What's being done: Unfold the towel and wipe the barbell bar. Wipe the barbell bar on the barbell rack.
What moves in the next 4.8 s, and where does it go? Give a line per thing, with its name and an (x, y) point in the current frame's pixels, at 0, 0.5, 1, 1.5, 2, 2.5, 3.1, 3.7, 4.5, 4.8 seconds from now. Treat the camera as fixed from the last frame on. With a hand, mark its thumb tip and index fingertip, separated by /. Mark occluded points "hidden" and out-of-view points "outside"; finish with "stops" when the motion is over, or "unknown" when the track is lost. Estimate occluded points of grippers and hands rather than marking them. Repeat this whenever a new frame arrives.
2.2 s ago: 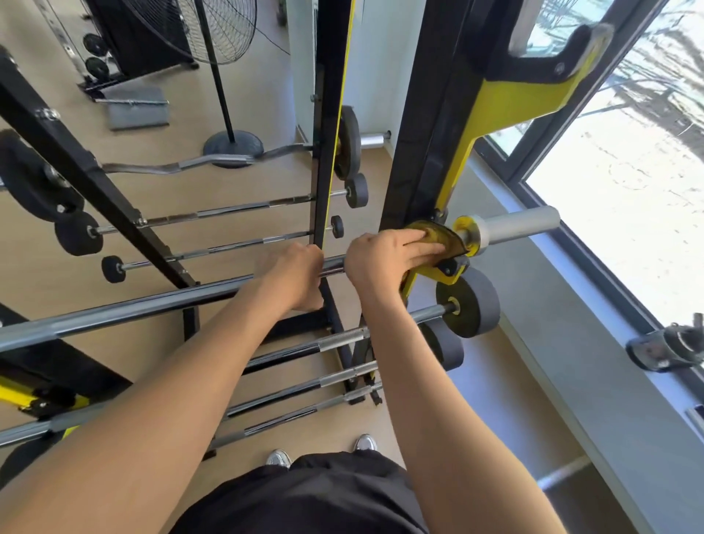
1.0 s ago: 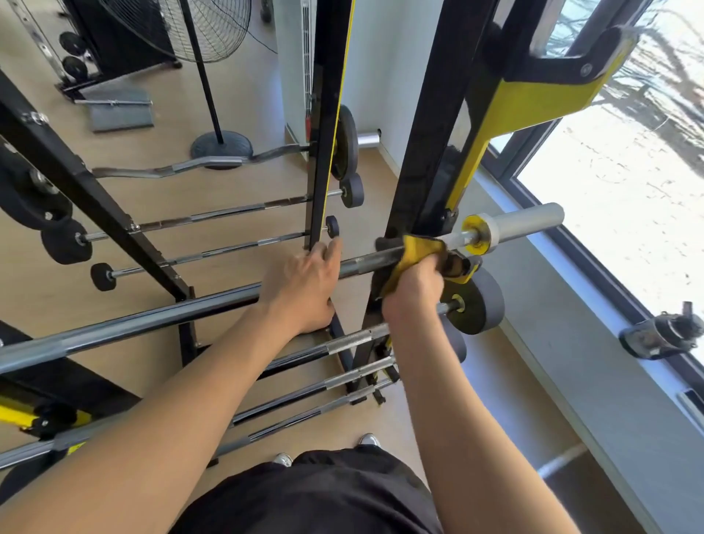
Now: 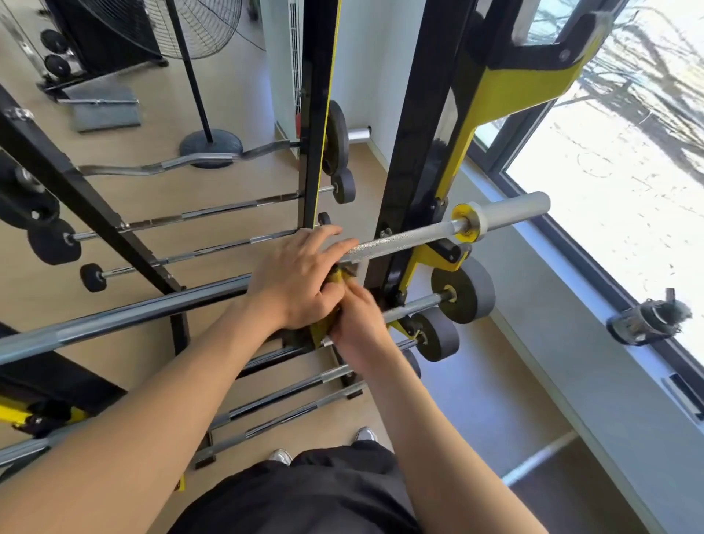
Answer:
yellow towel with dark edging: (332, 299) (344, 338) (371, 428) (336, 388) (246, 370) (195, 389) (318, 342) (318, 349) (189, 401) (229, 377)
left hand: (340, 281)/(352, 240) (353, 330)/(343, 301) (386, 402)/(377, 406) (320, 378)/(321, 394) (228, 368)/(228, 379) (128, 410)/(142, 392) (197, 396)/(208, 386) (243, 372)/(246, 357) (155, 414)/(160, 378) (198, 388)/(202, 358)
right hand: (333, 282)/(317, 277) (360, 305)/(338, 309) (390, 382)/(386, 360) (367, 353)/(359, 366) (263, 338)/(265, 323) (170, 411)/(157, 388) (307, 356)/(310, 343) (312, 333)/(330, 342) (173, 401)/(171, 387) (230, 389)/(222, 374)

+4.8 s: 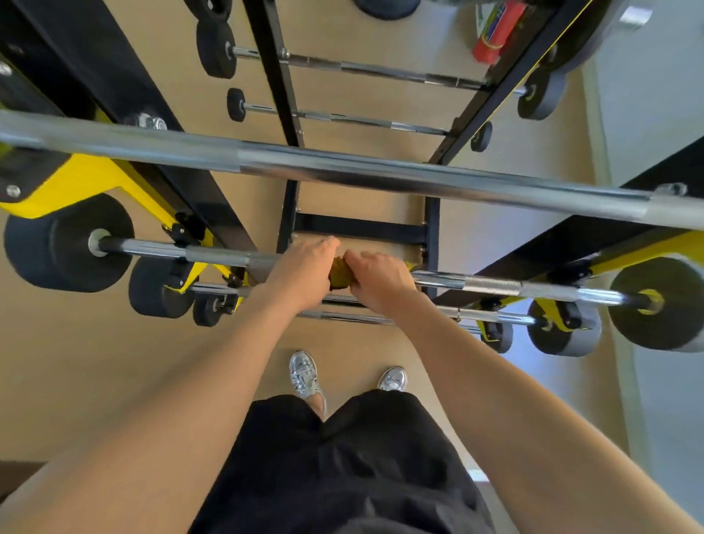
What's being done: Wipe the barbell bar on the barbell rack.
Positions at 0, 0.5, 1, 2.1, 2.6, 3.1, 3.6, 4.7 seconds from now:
yellow towel with dark edging: (352, 272) (494, 288) (578, 307) (590, 310) (600, 296) (606, 297) (608, 298) (462, 296)
left hand: (326, 271)/(338, 242) (433, 290)/(449, 276) (532, 317)/(544, 292) (544, 328)/(558, 281) (542, 324)/(546, 296) (535, 325)/(554, 282) (529, 327)/(557, 283) (414, 301)/(426, 272)
right hand: (349, 284)/(347, 265) (493, 308)/(479, 269) (604, 326)/(575, 292) (581, 304)/(586, 299) (598, 304)/(604, 293) (602, 309)/(605, 294) (598, 317)/(598, 292) (475, 288)/(474, 268)

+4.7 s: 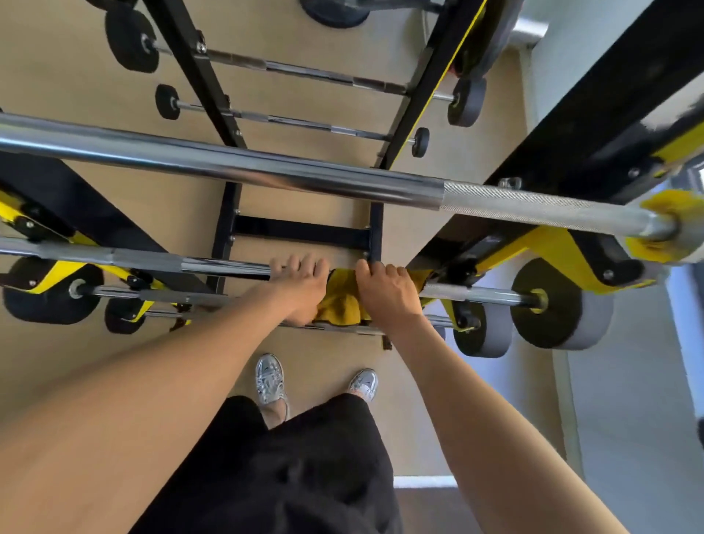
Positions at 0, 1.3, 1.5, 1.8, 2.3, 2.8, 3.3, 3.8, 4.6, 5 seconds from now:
yellow towel with dark edging: (354, 296) (351, 262) (360, 276) (362, 271) (361, 258) (375, 267) (410, 290) (422, 289) (422, 298) (437, 304)
left hand: (300, 302)/(316, 272) (299, 303)/(318, 270) (301, 305)/(319, 269) (299, 303)/(318, 267) (301, 305)/(318, 269) (301, 304)/(318, 267) (305, 313)/(318, 270) (321, 310)/(320, 267) (312, 307)/(319, 281) (312, 305)/(320, 275)
right hand: (367, 288)/(366, 268) (373, 247)/(373, 261) (361, 283)/(372, 277) (359, 259)/(374, 278) (360, 261)/(372, 283) (382, 267)/(390, 283) (423, 311)/(436, 281) (421, 317)/(452, 287) (423, 287)/(413, 273) (424, 300)/(429, 286)

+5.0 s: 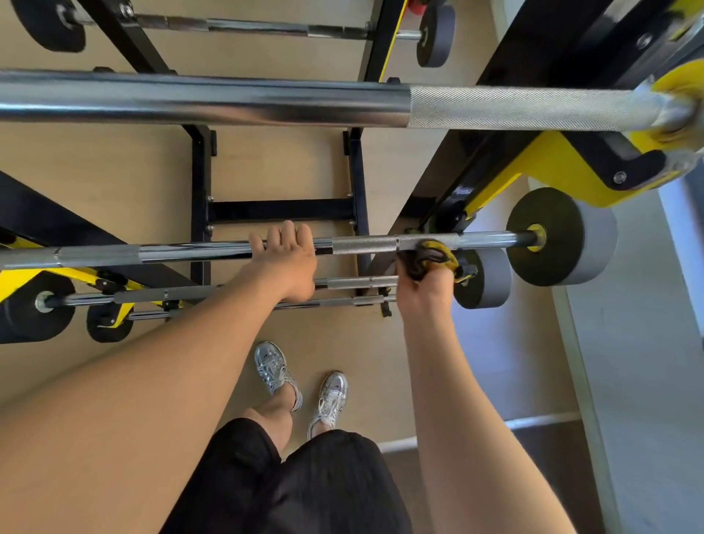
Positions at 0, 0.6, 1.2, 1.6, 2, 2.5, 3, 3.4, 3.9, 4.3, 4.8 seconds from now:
yellow towel with dark edging: (429, 258) (421, 253) (424, 246) (377, 263) (338, 314) (78, 349) outside outside (10, 289) outside outside
left hand: (294, 278)/(298, 244) (291, 276)/(298, 251) (287, 276)/(297, 248) (321, 265)/(327, 239) (303, 295)/(306, 311) (9, 273)/(48, 286) outside outside outside outside outside
right hand: (415, 255)/(418, 240) (399, 251)/(400, 242) (409, 267)/(403, 259) (377, 277)/(373, 265) (363, 312)/(346, 317) (119, 352)/(146, 359) outside outside (10, 273)/(2, 248) outside/(7, 254) outside

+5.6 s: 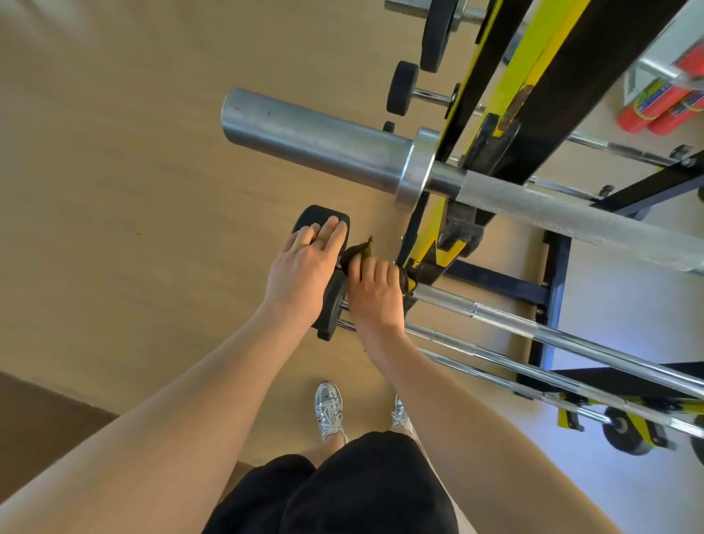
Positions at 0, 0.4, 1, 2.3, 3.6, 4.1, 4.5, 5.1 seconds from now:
yellow towel with dark edging: (374, 270) (387, 291) (436, 303) (503, 319) (479, 310) (485, 295) (481, 321) (489, 327)
left hand: (319, 288)/(340, 217) (325, 286)/(339, 219) (406, 332)/(399, 275) (416, 317)/(413, 288) (437, 350)/(437, 287) (435, 352)/(439, 285) (431, 352)/(439, 285) (434, 358)/(440, 286)
right hand: (363, 296)/(366, 265) (412, 318)/(394, 283) (443, 318)/(450, 291) (514, 314)/(516, 316) (485, 280)/(488, 308) (486, 332)/(486, 298) (473, 330)/(477, 315) (467, 329)/(481, 323)

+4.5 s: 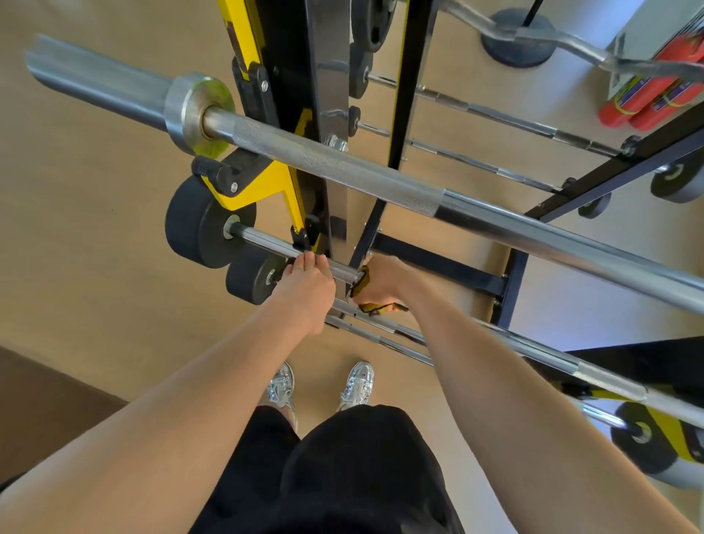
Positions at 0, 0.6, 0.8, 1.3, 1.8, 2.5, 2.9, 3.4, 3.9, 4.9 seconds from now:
yellow towel with dark edging: (370, 292) (372, 297) (367, 273) (375, 287) (362, 281) (307, 268) (305, 266) (345, 271) (326, 423) (334, 328)
left hand: (307, 316)/(321, 252) (308, 322)/(320, 253) (309, 316)/(320, 256) (309, 311)/(324, 250) (304, 305)/(325, 251) (282, 291)/(279, 283) (282, 275)/(272, 280) (288, 285)/(274, 301) (332, 414)/(344, 382) (325, 308)/(323, 299)
right hand: (359, 300)/(368, 287) (346, 297)/(369, 294) (376, 311)/(366, 271) (385, 308)/(384, 276) (356, 290)/(361, 277) (290, 276)/(313, 245) (314, 265)/(321, 249) (339, 301)/(334, 266) (351, 411)/(351, 398) (356, 309)/(356, 306)

